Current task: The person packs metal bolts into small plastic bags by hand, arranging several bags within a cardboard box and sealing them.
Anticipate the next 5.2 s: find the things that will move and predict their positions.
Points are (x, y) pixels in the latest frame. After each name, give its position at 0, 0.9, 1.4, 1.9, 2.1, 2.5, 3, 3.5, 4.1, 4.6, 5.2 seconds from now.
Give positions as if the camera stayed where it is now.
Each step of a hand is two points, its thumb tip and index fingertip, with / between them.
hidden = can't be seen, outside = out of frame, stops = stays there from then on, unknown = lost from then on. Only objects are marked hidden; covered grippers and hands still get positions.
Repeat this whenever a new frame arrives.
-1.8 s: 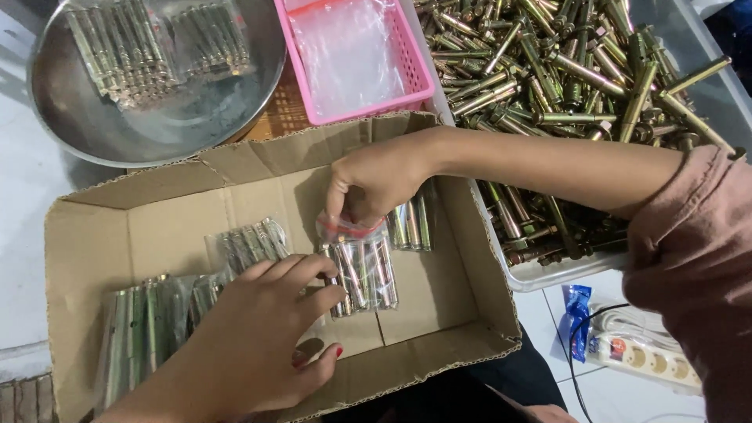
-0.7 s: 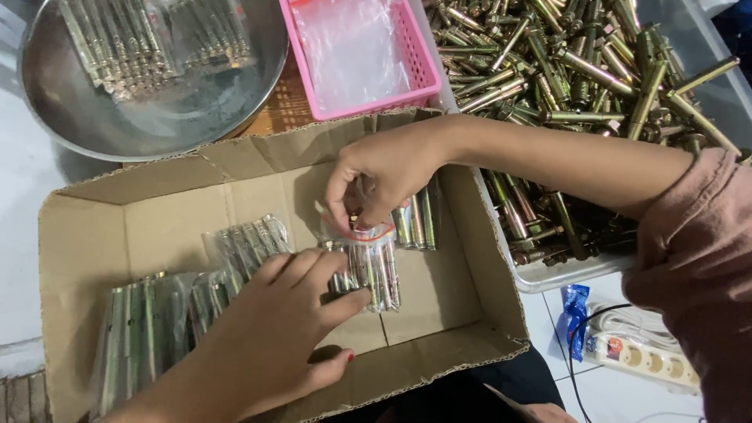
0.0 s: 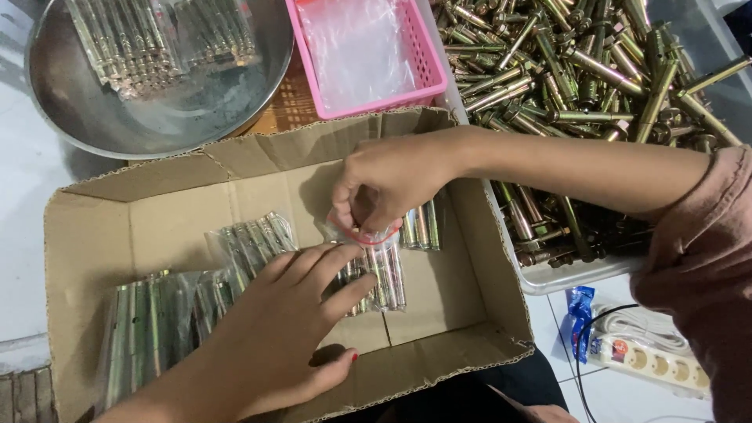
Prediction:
left hand: (354, 356)/(367, 286) (356, 358)/(371, 270) (357, 357)/(375, 272) (352, 354)/(372, 273) (361, 360)/(374, 268) (360, 369)/(366, 272) (342, 298)/(354, 278) (347, 322)/(355, 289) (388, 358)/(371, 260) (314, 268)/(335, 218) (318, 254)/(332, 210)
right hand: (369, 233)/(365, 243) (392, 228)/(391, 250) (388, 223)/(368, 235) (432, 230)/(383, 251) (418, 237)/(378, 255) (434, 240)/(396, 264) (391, 248)/(351, 244) (380, 314)/(352, 252) (423, 200)/(401, 220) (391, 226)/(355, 212) (390, 218)/(355, 209)

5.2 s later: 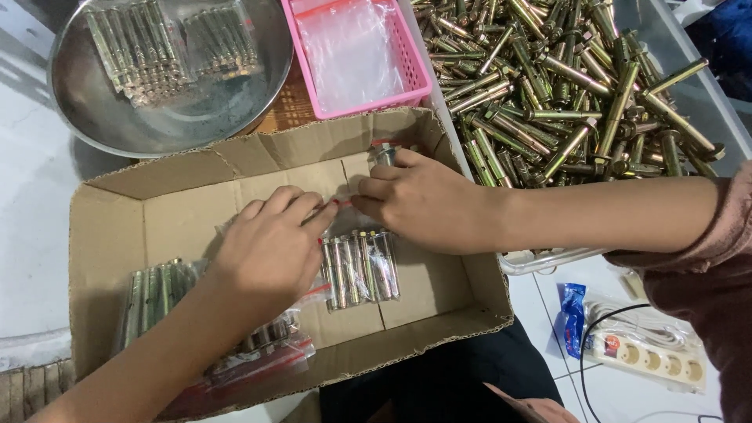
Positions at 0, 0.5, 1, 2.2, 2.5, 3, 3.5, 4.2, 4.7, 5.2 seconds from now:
left hand: (319, 244)/(333, 205) (326, 243)/(337, 214) (319, 240)/(328, 210) (314, 250)/(307, 234) (329, 255)/(325, 212) (343, 259)/(333, 205) (359, 269)/(335, 204) (338, 263)/(322, 213) (340, 307)/(349, 245) (346, 283)/(347, 250)
right hand: (386, 209)/(354, 202) (386, 219)/(373, 208) (405, 196)/(400, 205) (399, 210)/(380, 204) (394, 206)/(367, 206) (399, 205)/(358, 204) (393, 205)/(348, 202) (403, 205)/(401, 201) (423, 253)/(381, 253) (403, 246)/(389, 250)

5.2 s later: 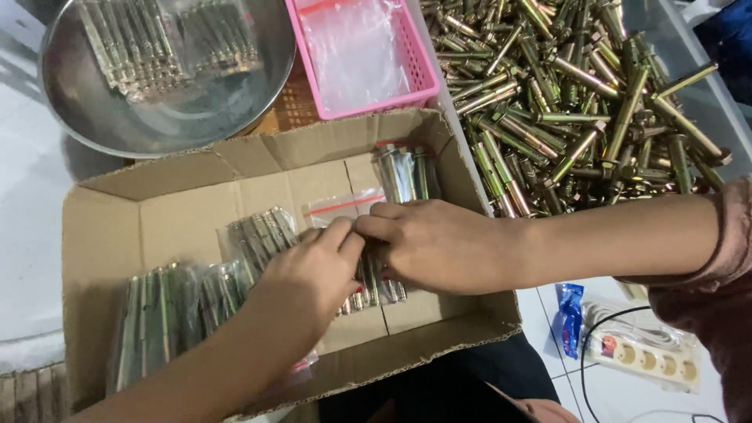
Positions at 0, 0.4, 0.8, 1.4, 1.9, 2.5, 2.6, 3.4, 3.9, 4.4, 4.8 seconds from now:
left hand: (347, 288)/(349, 255) (359, 294)/(343, 249) (356, 291)/(339, 220) (327, 223)/(326, 209) (316, 225)/(325, 216) (332, 221)/(338, 212) (325, 205)/(335, 205) (333, 208)/(344, 206) (331, 198)/(345, 192) (323, 202)/(335, 198) (299, 199)/(310, 198)
right hand: (407, 253)/(392, 257) (382, 254)/(348, 235) (374, 292)/(346, 219) (351, 203)/(353, 206) (351, 214)/(342, 196) (347, 196)/(351, 199) (337, 196)/(351, 200) (342, 219)/(341, 217) (353, 203)/(350, 202) (358, 200)/(348, 195) (389, 184)/(351, 203)

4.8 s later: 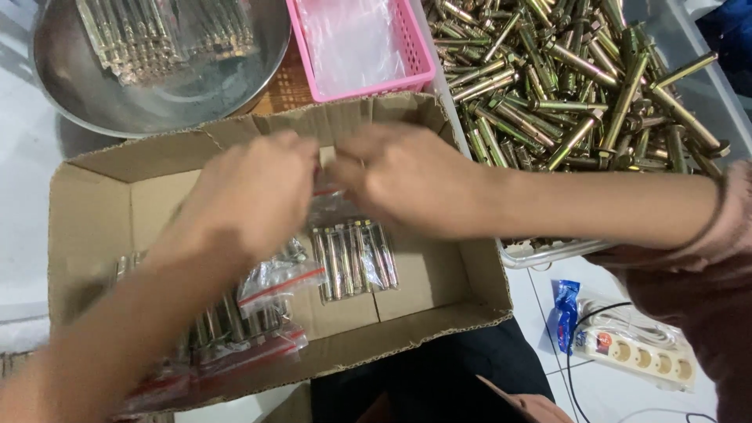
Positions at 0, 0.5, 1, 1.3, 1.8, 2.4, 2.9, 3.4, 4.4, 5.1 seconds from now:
left hand: (292, 181)/(304, 181) (319, 261)/(308, 262) (328, 254)/(332, 225) (303, 252)/(324, 235) (334, 285)/(333, 241) (353, 297)/(337, 225) (362, 301)/(335, 233) (350, 301)/(335, 248) (362, 315)/(355, 221) (378, 324)/(375, 224)
right hand: (383, 165)/(345, 183) (358, 264)/(355, 247) (369, 275)/(371, 255) (359, 234)/(345, 222) (364, 217)/(351, 220) (362, 224)/(346, 223) (361, 223)/(357, 218) (357, 222)/(357, 220) (382, 251)/(369, 227) (357, 204)/(371, 211)

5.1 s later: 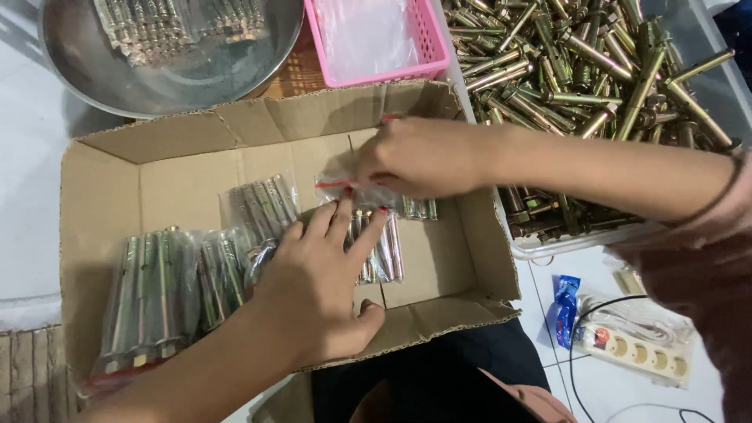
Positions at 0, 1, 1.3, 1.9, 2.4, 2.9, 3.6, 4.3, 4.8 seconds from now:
left hand: (382, 310)/(382, 212) (378, 312)/(385, 214) (379, 309)/(383, 216) (379, 307)/(383, 215) (373, 310)/(383, 216) (354, 247)/(378, 214) (377, 314)/(382, 217) (371, 310)/(381, 218) (378, 302)/(381, 208)
right hand: (365, 189)/(379, 197) (408, 168)/(368, 185) (416, 158)/(372, 188) (407, 159)/(359, 184) (398, 153)/(322, 170) (385, 194)/(322, 177) (425, 172)/(357, 186) (431, 165)/(386, 183) (437, 163)/(375, 176)

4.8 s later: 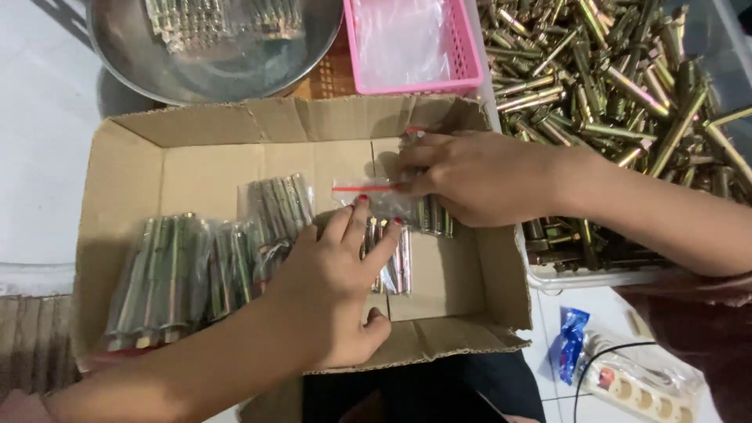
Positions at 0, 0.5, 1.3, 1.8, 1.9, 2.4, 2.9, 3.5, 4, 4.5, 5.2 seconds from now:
clear zip bag of bolts with red seal: (377, 239) (378, 243) (380, 246) (380, 247) (381, 247) (380, 248) (378, 209) (382, 200) (388, 200) (390, 204) (382, 223)
left hand: (382, 319)/(396, 225) (378, 327)/(400, 230) (351, 261)/(369, 227) (359, 263)/(368, 226) (356, 267)/(370, 220) (367, 224)/(349, 191) (386, 222)/(372, 207) (369, 205)/(376, 201) (375, 221)/(383, 178) (375, 211)/(386, 186) (336, 237)/(363, 213)
right hand: (458, 186)/(394, 192) (443, 205)/(387, 195) (395, 203)/(365, 190) (389, 223)/(372, 171) (391, 208)/(385, 176) (386, 212)/(389, 210) (437, 190)/(417, 188) (401, 212)/(404, 172) (405, 223)/(391, 197) (404, 227)/(388, 194) (397, 209)/(385, 198)

